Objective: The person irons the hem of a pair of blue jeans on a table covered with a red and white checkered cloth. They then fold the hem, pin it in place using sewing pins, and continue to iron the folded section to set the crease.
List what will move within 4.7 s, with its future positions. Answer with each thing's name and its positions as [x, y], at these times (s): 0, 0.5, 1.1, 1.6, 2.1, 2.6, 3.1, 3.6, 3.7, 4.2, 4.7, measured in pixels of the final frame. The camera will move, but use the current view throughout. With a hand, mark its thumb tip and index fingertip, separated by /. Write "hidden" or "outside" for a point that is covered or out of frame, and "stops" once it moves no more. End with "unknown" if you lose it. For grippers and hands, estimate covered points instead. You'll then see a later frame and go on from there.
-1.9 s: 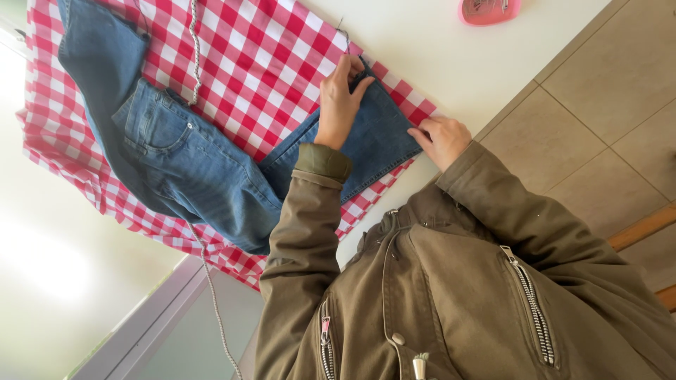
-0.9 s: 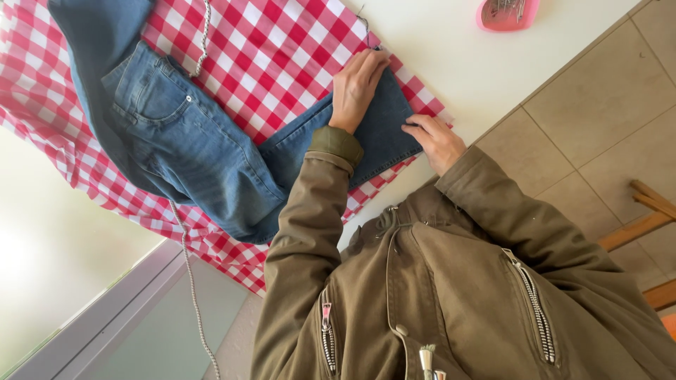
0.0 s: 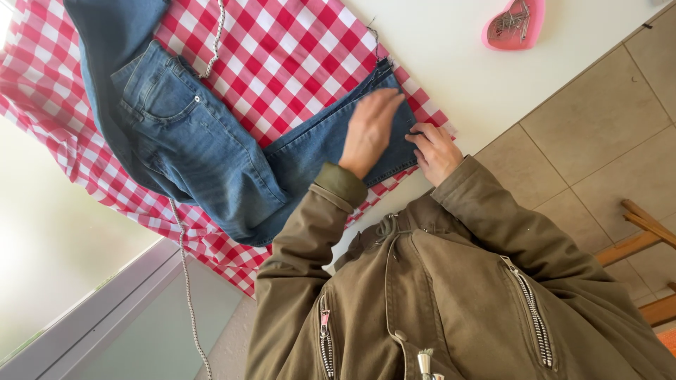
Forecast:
blue jeans: [235, 158] [231, 158] [230, 166] [249, 159] [252, 166] [259, 162] [261, 156] [287, 154] [288, 156] [281, 158] [278, 151]
red and white checkered cloth: [232, 92] [232, 92] [232, 92] [242, 102] [237, 124] [242, 125] [262, 134] stops
left hand: [387, 114]/[399, 95] [414, 127]/[393, 84] [414, 179]/[403, 134] [391, 170]/[392, 134] [383, 160]/[385, 128] [343, 142]/[358, 121] [326, 146]/[340, 132] [323, 148]/[332, 140] [323, 148]/[323, 140] [327, 145]/[314, 147] [331, 147]/[321, 151]
right hand: [419, 155]/[408, 140] [427, 176]/[414, 163] [425, 162]/[429, 147] [412, 140]/[387, 118] [400, 163]/[403, 134] [385, 147]/[370, 145] [388, 87]/[374, 68] [370, 59]/[377, 58] [369, 56]/[376, 55] [368, 63]/[377, 61] [372, 65]/[382, 60]

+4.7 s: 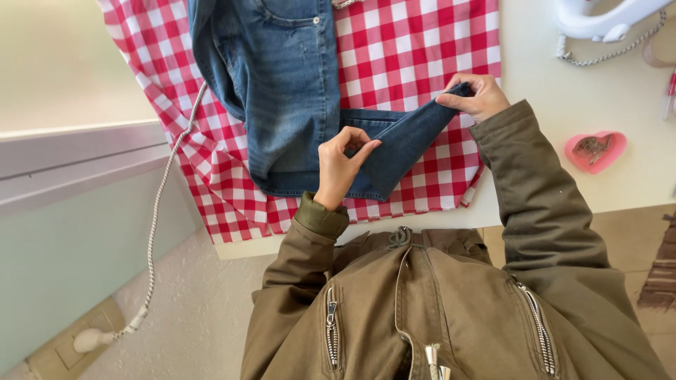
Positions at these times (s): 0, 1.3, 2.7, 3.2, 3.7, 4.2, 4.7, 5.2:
red and white checkered cloth: [322, 89] [322, 89] [322, 89] [322, 89] [334, 88] [332, 89] [333, 85] [337, 83]
left hand: [377, 142]/[366, 140] [373, 150]/[369, 140] [404, 181]/[405, 169] [427, 190]/[439, 155] [427, 181]/[434, 145] [423, 182]/[432, 147] stops
right hand: [438, 100]/[446, 101] [442, 92]/[450, 100] [477, 126]/[475, 119] [490, 176]/[496, 151] [469, 168]/[474, 149] [459, 196]/[456, 180] [455, 193]/[467, 176] [461, 177]/[468, 162]

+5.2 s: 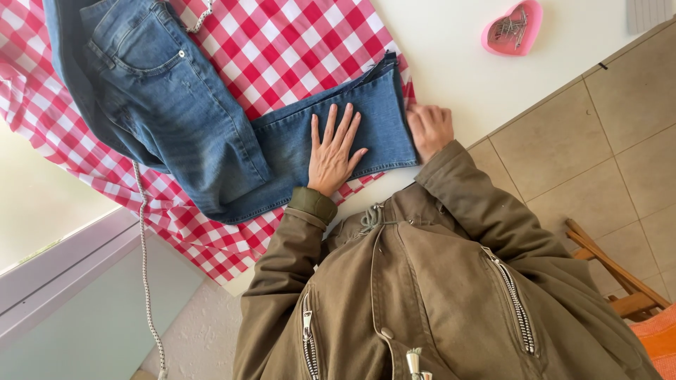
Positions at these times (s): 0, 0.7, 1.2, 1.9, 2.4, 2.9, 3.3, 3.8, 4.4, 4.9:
blue jeans: [227, 146] [227, 146] [229, 141] [242, 130] [241, 144] [168, 54] [264, 106] [297, 112] [307, 110] [301, 112]
red and white checkered cloth: [227, 95] [228, 95] [220, 174] stops
left hand: [368, 151]/[359, 112] [399, 163]/[407, 126] [384, 93]/[401, 69] [323, 207]/[335, 190] [175, 171]/[168, 165] outside [284, 193]/[285, 184] [313, 177]/[304, 165] [305, 175]/[296, 173] [346, 191]/[335, 166]
right hand: [408, 125]/[405, 109] [452, 133]/[445, 123] [416, 136]/[425, 122] [403, 160]/[397, 153] [362, 84]/[357, 71] unknown

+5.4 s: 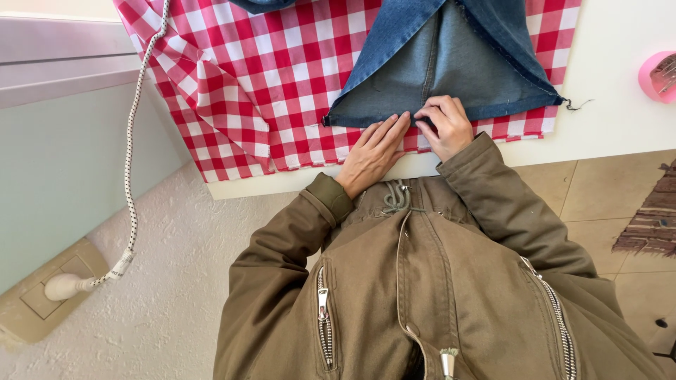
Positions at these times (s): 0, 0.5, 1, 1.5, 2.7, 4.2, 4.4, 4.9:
left hand: [402, 151]/[407, 120] [358, 129]/[356, 110] [343, 114]/[329, 103] [391, 144]/[402, 123] [402, 126]/[407, 115] [411, 124]/[407, 119] [409, 126]/[403, 119] [406, 123]/[395, 121]

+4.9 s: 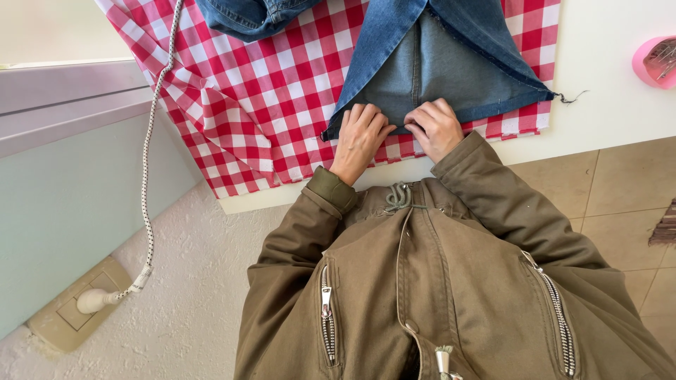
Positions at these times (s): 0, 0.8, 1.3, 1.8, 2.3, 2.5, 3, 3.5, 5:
metal sewing pin: hidden hidden hidden hidden hidden hidden outside outside [405, 113]
left hand: [394, 126]/[383, 124] [394, 161]/[396, 131] [401, 158]/[400, 126] [409, 156]/[406, 122] [422, 143]/[405, 115] [422, 138]/[404, 111] [423, 138]/[405, 113] [424, 137]/[406, 111] [393, 139]/[387, 123]
right hand: [409, 124]/[409, 122] [409, 123]/[410, 122] [415, 126]/[414, 120] [477, 123]/[477, 115] outside outside outside outside [405, 113]/[406, 111]

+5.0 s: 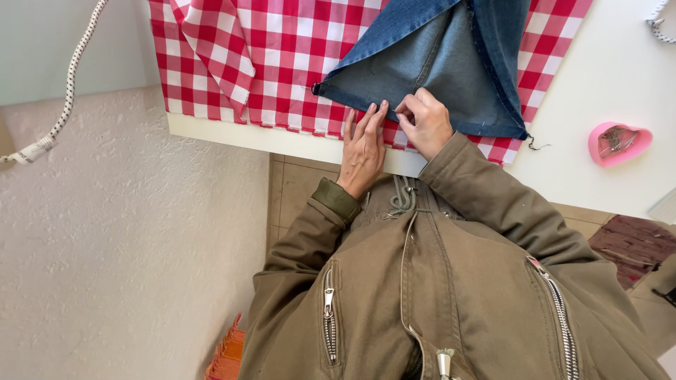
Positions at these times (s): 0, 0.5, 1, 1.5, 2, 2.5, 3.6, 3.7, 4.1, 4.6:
blue jeans: [438, 58] [438, 58] [455, 57] [457, 59] [454, 58] [455, 58] [447, 62] [444, 61] [439, 60] [463, 31]
metal sewing pin: [399, 114] [406, 114] [412, 112] [412, 111] [413, 115] [417, 114] [411, 120] [411, 120] [411, 120] hidden
left hand: [379, 133]/[381, 114] [361, 123]/[359, 109] [395, 106]/[389, 117] [398, 109]/[394, 111] [395, 111]/[393, 111] [398, 115]/[395, 112] [330, 94]/[331, 92] [316, 91]/[316, 88] [317, 105]/[335, 92] [340, 87]/[348, 77]
right hand: [399, 114]/[401, 113] [404, 118]/[405, 115] [405, 117]/[407, 115] [406, 114]/[409, 112] [408, 119]/[409, 114] [409, 120]/[418, 116] [412, 119]/[414, 114] [422, 125]/[424, 119] [471, 143]/[461, 130] [513, 128]/[514, 121]

